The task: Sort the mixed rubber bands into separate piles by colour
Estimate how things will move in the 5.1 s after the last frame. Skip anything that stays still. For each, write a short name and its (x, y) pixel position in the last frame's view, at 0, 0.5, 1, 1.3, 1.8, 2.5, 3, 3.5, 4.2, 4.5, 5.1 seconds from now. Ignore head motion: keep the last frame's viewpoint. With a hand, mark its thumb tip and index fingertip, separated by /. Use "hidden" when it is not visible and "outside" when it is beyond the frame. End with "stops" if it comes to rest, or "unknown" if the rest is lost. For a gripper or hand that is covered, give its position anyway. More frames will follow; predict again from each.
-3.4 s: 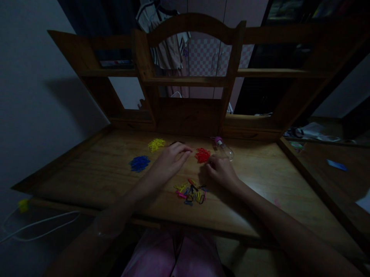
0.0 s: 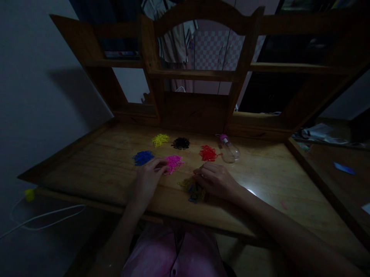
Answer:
red rubber band: (195, 180) (195, 180) (195, 180) (195, 180) (192, 176) (185, 171) (173, 168) (200, 149) hidden hidden hidden
left hand: (168, 166)/(169, 163) (190, 179)/(188, 169) (189, 180)/(191, 175) (190, 191)/(192, 184) (190, 178)/(197, 176) (184, 172)/(188, 173) (173, 168)/(178, 160) (196, 152)/(202, 147) (173, 194)/(182, 183) (183, 184)/(191, 182) (190, 186)/(199, 179)
right hand: (198, 177)/(195, 177) (198, 179)/(195, 177) (205, 167)/(203, 167) (214, 158)/(214, 158) (208, 162)/(206, 162) (208, 162)/(207, 164) (208, 163)/(206, 165) (210, 161)/(214, 171) (210, 161)/(214, 173) (212, 159)/(216, 170) (212, 159)/(216, 170)

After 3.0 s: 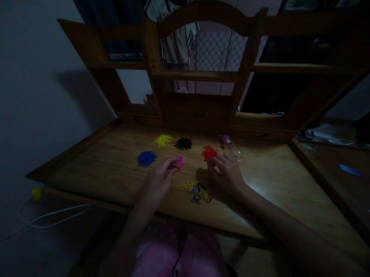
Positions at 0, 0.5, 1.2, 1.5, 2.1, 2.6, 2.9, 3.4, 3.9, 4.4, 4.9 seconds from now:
red rubber band: (176, 168) (203, 149) hidden hidden hidden hidden hidden hidden hidden hidden hidden
bunch of yellow rubber bands: (189, 187) (189, 187) (189, 187) (191, 185) (194, 184) (193, 184) (191, 182) (187, 175) (190, 183) (189, 181) (194, 189)
left hand: (176, 168)/(182, 160) (200, 152)/(205, 147) (176, 194)/(185, 183) (187, 184)/(194, 182) (193, 187)/(202, 180) (191, 187)/(196, 183) (192, 186)/(192, 183) (186, 181)/(186, 181) (189, 184)/(190, 181) (186, 183)/(194, 177) (195, 191)/(198, 194)
right hand: (211, 163)/(209, 165) (213, 162)/(217, 171) (213, 162)/(217, 173) (215, 159)/(219, 171) (215, 159)/(219, 171) stops

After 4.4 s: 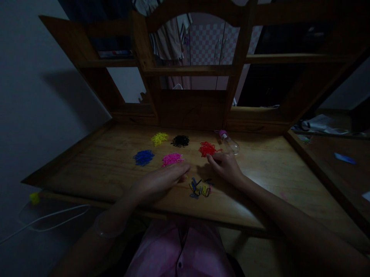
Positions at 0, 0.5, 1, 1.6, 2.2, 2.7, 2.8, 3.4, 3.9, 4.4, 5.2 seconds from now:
bunch of yellow rubber bands: (186, 177) (191, 184) (192, 183) (184, 179) (159, 135) hidden hidden hidden hidden hidden hidden
left hand: (183, 179)/(191, 173) (192, 186)/(196, 189) (194, 186)/(199, 187) (183, 180)/(185, 181) (160, 137)/(160, 136) (160, 128)/(161, 129) (157, 125)/(158, 124) (194, 199)/(197, 199) (198, 195)/(199, 190) (193, 194)/(196, 193) (191, 189)/(191, 189)
right hand: (209, 157)/(216, 168) (209, 157)/(217, 168) (209, 157)/(217, 168) (209, 157)/(217, 168) (209, 157)/(215, 168) (209, 157)/(215, 168) (209, 157)/(215, 168) (209, 156)/(215, 168) (209, 156)/(216, 168) (209, 156)/(216, 168) (205, 183)/(199, 177)

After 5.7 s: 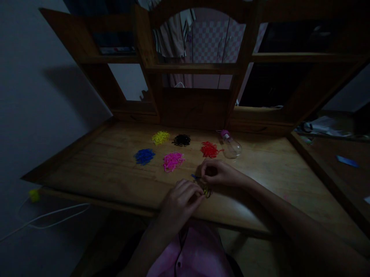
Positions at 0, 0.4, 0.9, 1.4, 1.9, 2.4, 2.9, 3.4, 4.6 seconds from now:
bunch of black rubber bands: (203, 193) (208, 192) (204, 185) (199, 178) (192, 163) (200, 169) (198, 171) (179, 136) hidden
single black rubber band: (201, 178) (203, 171) (203, 162) (204, 160) (202, 161) (200, 168) (198, 171) (179, 136) hidden
left hand: (203, 195)/(204, 196) (208, 199)/(211, 196) (210, 192)/(211, 191) (198, 179)/(197, 179) (186, 167)/(188, 161) (196, 170)/(197, 168) (202, 174)/(198, 171) (180, 139)/(181, 137) (189, 162)/(187, 162)
right hand: (205, 179)/(202, 178) (206, 171)/(207, 169) (208, 165)/(208, 161) (209, 163)/(207, 158) (207, 162)/(205, 157) (206, 171)/(202, 167) (204, 175)/(204, 173) (208, 158)/(203, 162) (207, 161)/(203, 163)

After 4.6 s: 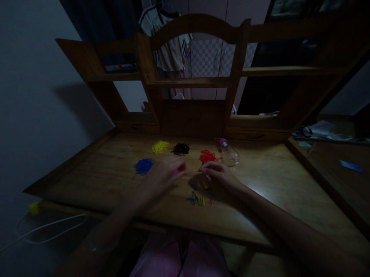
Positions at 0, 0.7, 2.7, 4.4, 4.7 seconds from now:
left hand: (187, 171)/(185, 171) (194, 187)/(194, 190) unknown
right hand: (204, 170)/(201, 171) (207, 167)/(203, 169) (210, 164)/(205, 168) (206, 170)/(203, 173) (206, 170)/(203, 174)

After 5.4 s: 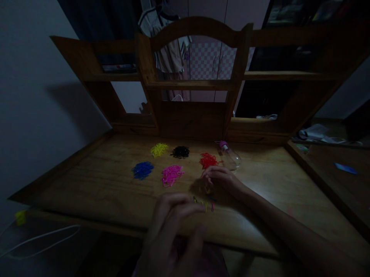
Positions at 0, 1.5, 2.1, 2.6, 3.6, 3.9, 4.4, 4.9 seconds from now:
small bunch of yellow rubber bands: (202, 203) hidden (193, 204) (194, 205) (182, 202) (160, 156) (159, 148) (158, 149)

